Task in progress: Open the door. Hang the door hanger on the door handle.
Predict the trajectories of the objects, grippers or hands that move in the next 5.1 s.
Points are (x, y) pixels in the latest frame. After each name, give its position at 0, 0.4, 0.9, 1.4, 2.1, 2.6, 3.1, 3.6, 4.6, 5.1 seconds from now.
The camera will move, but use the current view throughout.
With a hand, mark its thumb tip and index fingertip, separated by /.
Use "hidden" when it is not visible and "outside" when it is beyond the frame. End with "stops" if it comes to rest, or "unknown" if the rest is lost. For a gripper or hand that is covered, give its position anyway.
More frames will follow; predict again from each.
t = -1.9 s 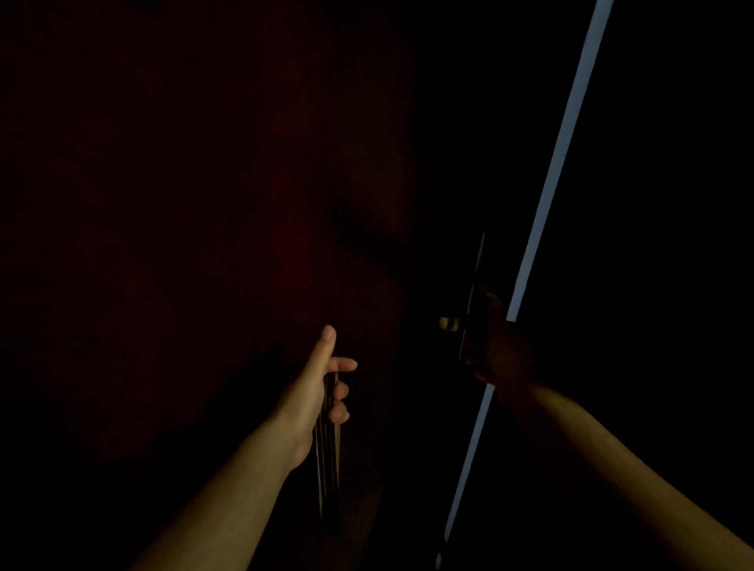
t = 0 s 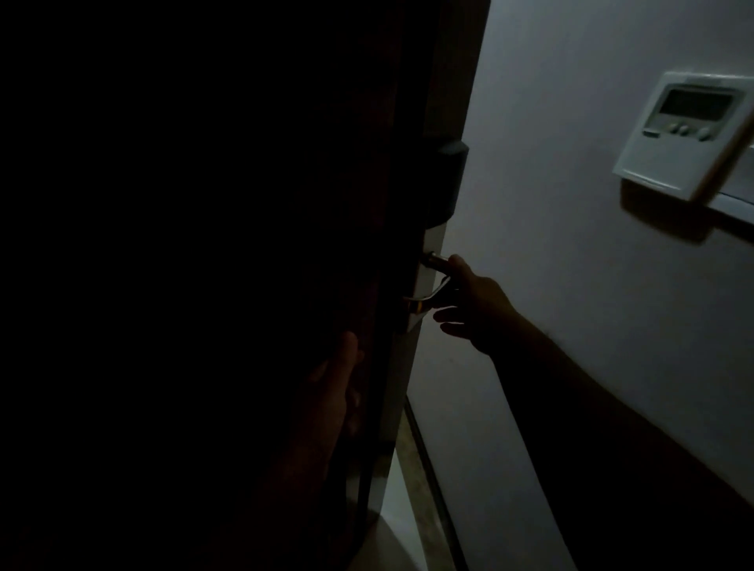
stack of yellow door hangers: (352, 471) (294, 387) (261, 315) (220, 281) (181, 255) (148, 262) (124, 263) (121, 258) (164, 235) (197, 190)
dark red wooden door with lever handle: (236, 283) (184, 241) (139, 197) (73, 182) outside outside outside outside outside outside
left hand: (346, 335)/(365, 347) (297, 283)/(315, 304) (239, 238)/(261, 255) (194, 212)/(216, 242) (129, 197)/(148, 218) (94, 196)/(110, 217) (58, 195)/(80, 215) (37, 194)/(55, 214) (91, 187)/(104, 203) (133, 159)/(158, 170)
right hand: (453, 256)/(437, 292) (366, 221)/(357, 253) (288, 202)/(289, 224) (229, 185)/(232, 210) (155, 178)/(171, 197) (119, 173)/(135, 196) (87, 173)/(98, 194) (64, 169)/(83, 193) (92, 164)/(98, 195) (163, 187)/(159, 196)

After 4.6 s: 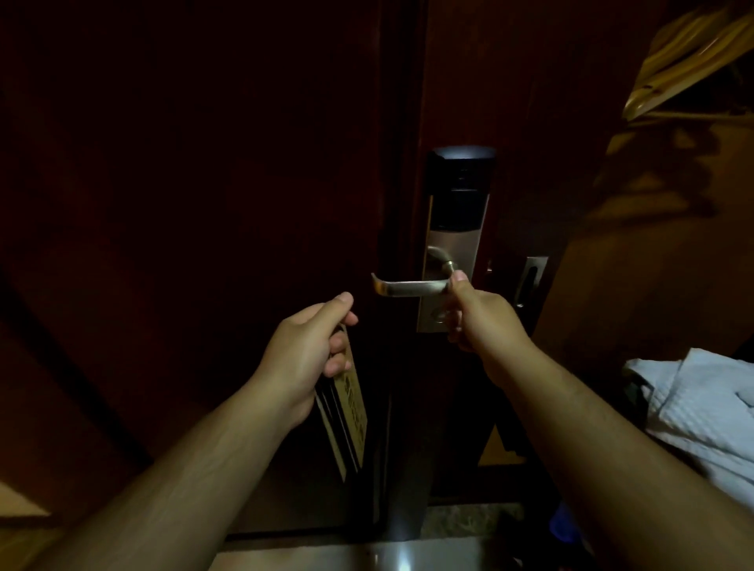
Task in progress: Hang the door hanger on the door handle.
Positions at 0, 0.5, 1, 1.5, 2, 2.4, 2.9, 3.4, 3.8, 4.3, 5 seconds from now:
stack of yellow door hangers: (343, 406) (440, 418) (447, 421) (417, 426) (350, 401) (306, 382) (320, 363) (351, 372) (377, 363) (393, 368) (344, 348)
single yellow door hanger: hidden hidden hidden (442, 392) (481, 350) (403, 341) (412, 331) (449, 331) (464, 322) (442, 308) (415, 307)
dark red wooden door with lever handle: (253, 271) (266, 277) (266, 277) (266, 277) (266, 277) (266, 277) (266, 277) (313, 253) (317, 248) (320, 248) (314, 222)
left hand: (347, 295)/(357, 318) (390, 302)/(410, 339) (372, 311)/(400, 347) (382, 311)/(409, 313) (332, 317)/(360, 317) (290, 311)/(316, 317) (327, 296)/(354, 308) (378, 271)/(403, 298) (393, 261)/(405, 297) (394, 263)/(409, 309) (381, 262)/(390, 295)
right hand: (458, 269)/(435, 301) (476, 358)/(467, 360) (454, 466)/(448, 376) (452, 450)/(450, 363) (463, 380)/(488, 325) (415, 336)/(413, 336) (417, 330)/(424, 338) (468, 322)/(463, 326) (481, 299)/(473, 315) (485, 272)/(468, 304) (448, 255)/(439, 296)

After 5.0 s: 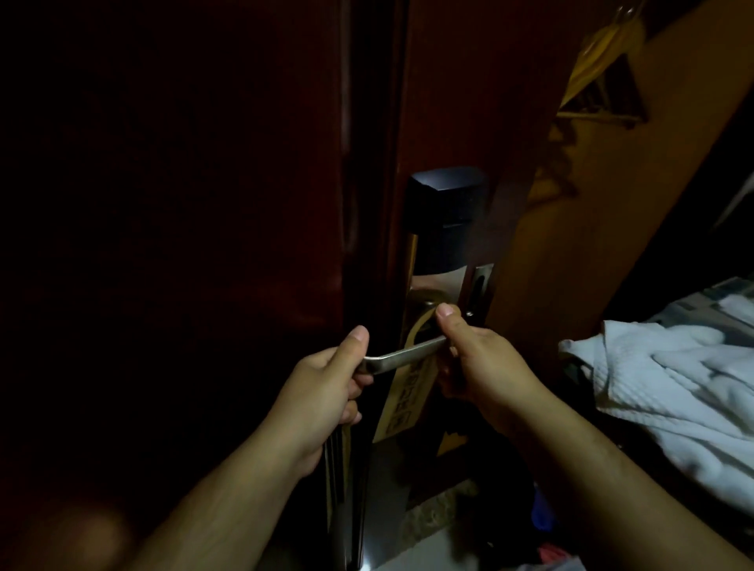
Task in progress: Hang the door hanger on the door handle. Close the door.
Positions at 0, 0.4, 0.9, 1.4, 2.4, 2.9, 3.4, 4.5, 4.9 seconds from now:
stack of yellow door hangers: (337, 465) (323, 517) outside outside hidden hidden hidden hidden hidden
single yellow door hanger: (412, 377) (444, 413) outside outside hidden hidden hidden hidden hidden
dark red wooden door with lever handle: (242, 283) (231, 290) (219, 373) (197, 418) hidden hidden hidden hidden hidden
left hand: (359, 328)/(375, 365) (374, 363)/(388, 396) (403, 511)/(420, 538) outside unknown
right hand: (441, 303)/(440, 357) (460, 345)/(447, 392) (541, 481)/(516, 541) outside unknown

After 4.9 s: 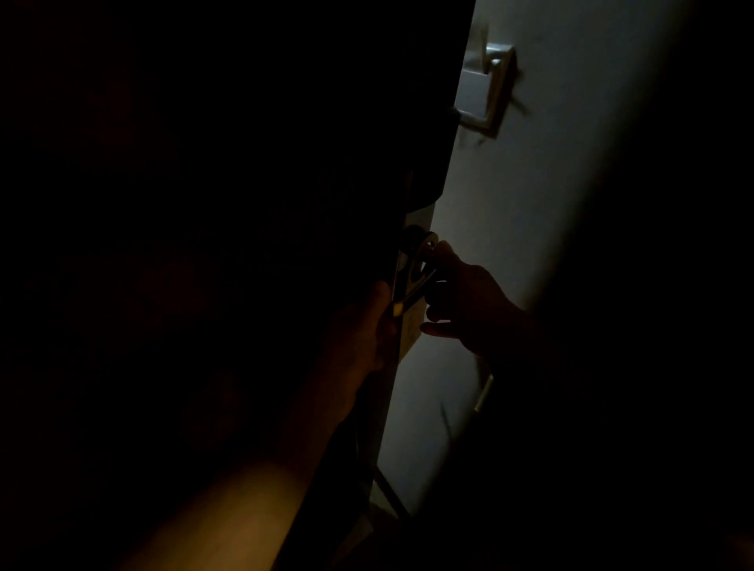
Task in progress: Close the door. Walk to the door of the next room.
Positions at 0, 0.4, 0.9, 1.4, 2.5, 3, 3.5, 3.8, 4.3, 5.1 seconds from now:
stack of yellow door hangers: hidden hidden (455, 504) (451, 536) hidden hidden hidden hidden hidden outside
single yellow door hanger: (413, 306) (437, 326) (473, 357) (487, 369) (500, 383) (500, 383) (500, 383) (500, 383) hidden hidden
dark red wooden door with lever handle: (218, 283) (239, 298) (275, 326) (272, 358) (297, 369) (374, 367) (374, 367) (374, 367) hidden hidden

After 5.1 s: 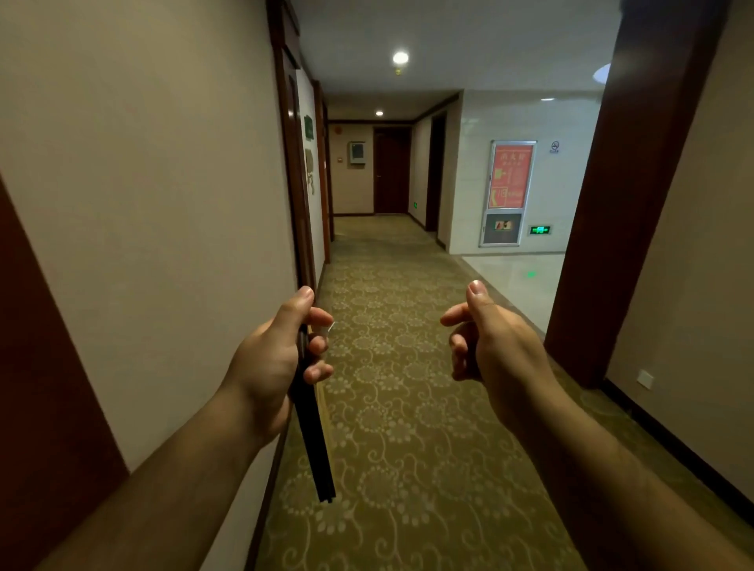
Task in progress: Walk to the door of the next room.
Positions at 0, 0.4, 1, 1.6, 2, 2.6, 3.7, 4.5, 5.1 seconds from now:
stack of yellow door hangers: (315, 418) (323, 336) (334, 271) (318, 230) (327, 223) (333, 208) (344, 194) stops
left hand: (310, 287)/(327, 322) (316, 254)/(326, 278) (319, 222)/(325, 238) (314, 198)/(319, 209) (323, 195)/(327, 204) (329, 184)/(332, 191) (342, 178)/(345, 183) stops
right hand: (474, 284)/(439, 321) (429, 245)/(409, 270) (392, 215)/(381, 234) (364, 195)/(356, 209) (363, 194)/(357, 205) (366, 183)/(360, 192) (369, 178)/(365, 185) (364, 171)/(361, 176) (362, 174)/(359, 179)

